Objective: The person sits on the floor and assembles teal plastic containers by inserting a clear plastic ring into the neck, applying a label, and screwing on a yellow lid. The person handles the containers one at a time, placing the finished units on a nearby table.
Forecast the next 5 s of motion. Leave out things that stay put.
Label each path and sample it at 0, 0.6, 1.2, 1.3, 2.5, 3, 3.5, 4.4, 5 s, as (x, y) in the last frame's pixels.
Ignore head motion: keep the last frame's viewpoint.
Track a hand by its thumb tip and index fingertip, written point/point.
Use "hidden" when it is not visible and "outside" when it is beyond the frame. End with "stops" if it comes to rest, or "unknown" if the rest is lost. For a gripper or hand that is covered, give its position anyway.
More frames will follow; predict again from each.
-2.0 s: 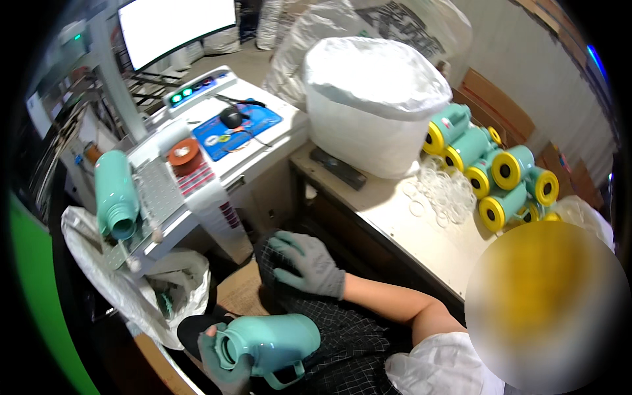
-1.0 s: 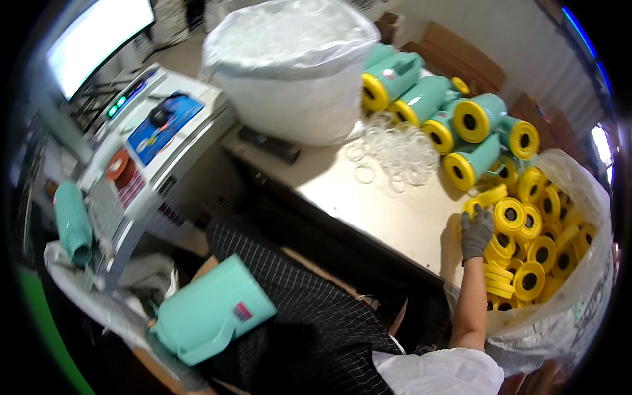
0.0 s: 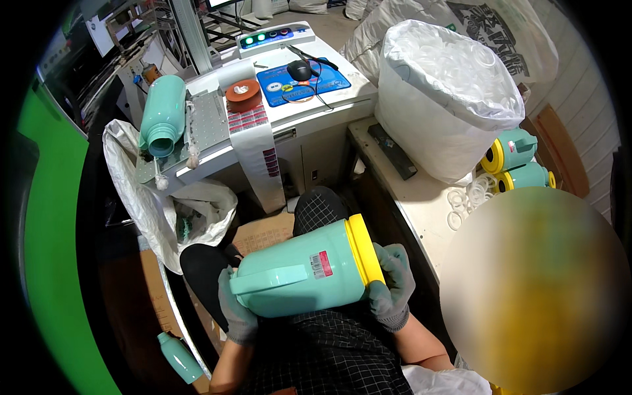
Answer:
teal plastic container: (296, 272) (290, 273) (306, 269) (309, 271) hidden hidden hidden hidden hidden
teal plastic container: (180, 357) (180, 357) (180, 357) (180, 357) (180, 357) (180, 357) (168, 340) (179, 270) (281, 298)
yellow screw lid: (364, 254) (363, 258) (379, 260) (384, 263) hidden hidden hidden hidden hidden
left hand: (222, 275)/(237, 274) (207, 270)/(224, 269) (225, 270)/(228, 255) (230, 271)/(229, 254) (300, 301)/(287, 277) (184, 344)/(183, 361) (161, 347)/(173, 350) (195, 322)/(192, 311) (322, 327)/(293, 276)
right hand: (362, 286)/(372, 249) (376, 276)/(370, 251) (397, 284)/(397, 242) (382, 287)/(392, 248) (302, 262)/(294, 252) (306, 274)/(300, 272) (291, 284)/(288, 264) (383, 219)/(377, 206) (320, 313)/(316, 276)

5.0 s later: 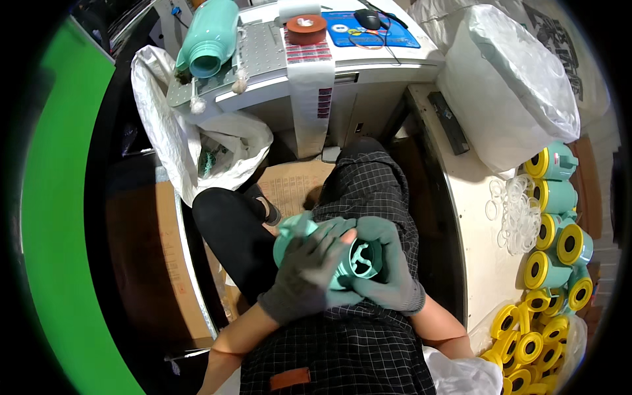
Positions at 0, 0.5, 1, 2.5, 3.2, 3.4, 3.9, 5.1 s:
teal plastic container: (321, 253) (318, 249) (310, 261) (325, 240) (307, 247) (305, 247) (329, 232) (333, 227)
clear plastic ring: hidden hidden hidden (404, 209) (317, 264) (305, 263) hidden hidden
teal plastic scrap: (361, 257) (336, 223) (308, 186) hidden hidden hidden hidden hidden
left hand: (353, 291)/(340, 229) (387, 277)/(399, 238) (355, 304)/(367, 257) (370, 268)/(370, 226) (312, 295)/(309, 283) (302, 287)/(301, 274) (318, 231)/(325, 212) (300, 114)/(296, 109)
right hand: (357, 276)/(363, 234) (393, 280)/(391, 269) (337, 185)/(358, 135) (422, 196)/(418, 184) (335, 303)/(325, 282) (324, 298)/(319, 285) (326, 267)/(337, 251) (373, 142)/(372, 129)

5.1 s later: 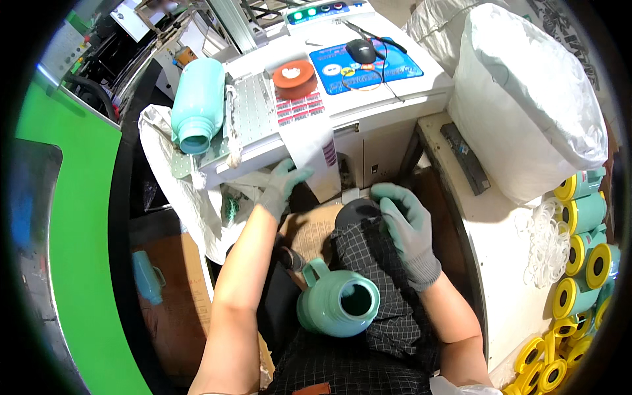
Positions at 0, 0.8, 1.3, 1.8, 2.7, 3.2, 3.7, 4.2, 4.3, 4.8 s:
teal plastic container: (199, 103) (199, 103) (199, 103) (199, 103) (199, 103) (187, 106) (290, 324) (296, 323) (299, 322) (309, 310)
teal plastic container: (338, 302) (338, 302) (343, 313) (319, 306) (319, 293) (348, 146) (178, 112) (192, 98) (182, 106) (189, 108)
red barcode label: hidden (329, 157) (349, 314) (276, 301) (296, 272) (326, 85) hidden hidden hidden hidden
white strip of labels: (312, 148) (308, 135) (305, 150) stops
left hand: (304, 171)/(301, 162) (320, 159)/(312, 152) (351, 321)/(351, 313) (270, 305)/(275, 301) (289, 290)/(264, 264) (198, 153)/(190, 129) (293, 323)/(259, 290) (300, 325)/(268, 294) (293, 323)/(266, 293) (275, 314)/(258, 271)
right hand: (375, 210)/(375, 192) (328, 164)/(322, 155) (414, 301)/(400, 292) (371, 349)/(390, 296) (371, 342)/(392, 277) (406, 230)/(455, 156) (205, 155)/(177, 119) (205, 148)/(183, 117) (199, 165)/(179, 133) (463, 259)/(477, 247)

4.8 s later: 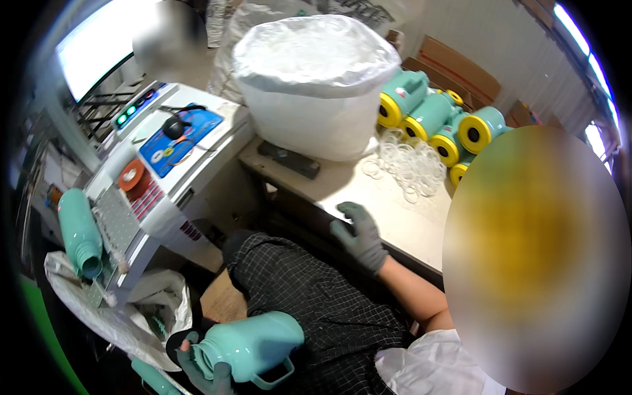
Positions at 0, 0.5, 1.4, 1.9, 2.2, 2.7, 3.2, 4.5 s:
teal plastic container: (250, 346) (242, 340) (251, 349) (237, 328) (230, 335) (235, 332) (237, 334) (339, 238)
yellow screw lid: hidden hidden (359, 261) (240, 277) (244, 298) (253, 287) (268, 288) (341, 235)
left hand: (224, 362)/(190, 339) (218, 344)/(182, 314) (231, 363)/(195, 339) (200, 368)/(195, 354) (222, 356)/(209, 348) (227, 351)/(214, 346) (201, 369)/(207, 358) (303, 340)/(255, 313)
right hand: (331, 226)/(336, 210) (464, 217)/(461, 214) (373, 241)/(362, 241) (262, 289)/(247, 251) (276, 311)/(253, 279) (285, 308)/(266, 267) (296, 307)/(277, 275) (371, 238)/(359, 228)

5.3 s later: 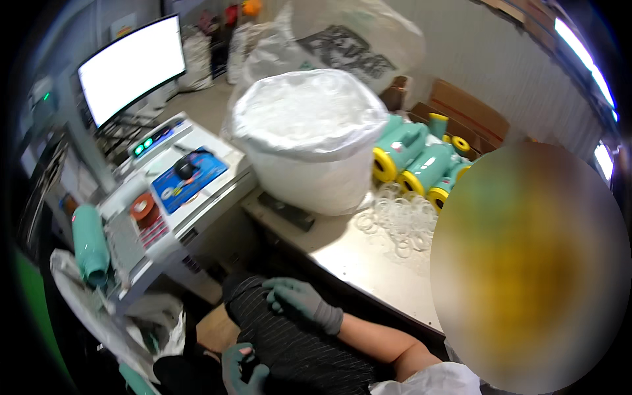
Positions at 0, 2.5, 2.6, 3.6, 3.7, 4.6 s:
teal plastic container: (134, 380) (233, 368) (233, 369) (200, 392) (201, 386) (240, 370)
left hand: (258, 367)/(243, 348) (298, 370)/(279, 331) (297, 372)/(280, 332) outside/(215, 373) outside/(199, 367) (246, 367)/(207, 334)
right hand: (277, 287)/(266, 283) (293, 365)/(281, 355) (293, 367)/(284, 358) (190, 329)/(179, 298) (219, 328)/(212, 311) (347, 238)/(349, 231)

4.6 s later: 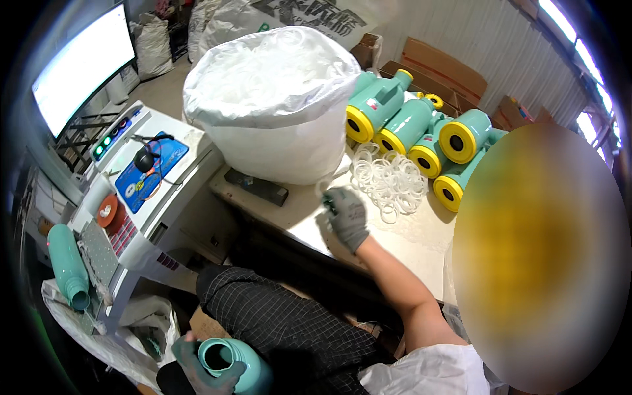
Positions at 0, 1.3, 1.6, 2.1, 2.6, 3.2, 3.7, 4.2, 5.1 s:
teal plastic container: (235, 367) (230, 378) (230, 383) (238, 365) (232, 355) (232, 355) (232, 355) (232, 355) (220, 362)
red barcode label: hidden hidden hidden hidden hidden (166, 267) (169, 265) (185, 304) (201, 373)
left hand: (240, 363)/(192, 337) (216, 369)/(200, 354) (208, 362)/(202, 356) (223, 323)/(214, 305) (168, 282)/(167, 274) (159, 272)/(150, 269) (163, 271)/(155, 268) (195, 313)/(187, 309) (196, 380)/(196, 375)
right hand: (323, 204)/(323, 196) (234, 390)/(218, 367) (238, 387)/(232, 370) (255, 360)/(250, 344) (213, 264)/(208, 258) (172, 271)/(164, 266) (174, 269)/(166, 266) (211, 253)/(204, 255) (285, 363)/(265, 318)

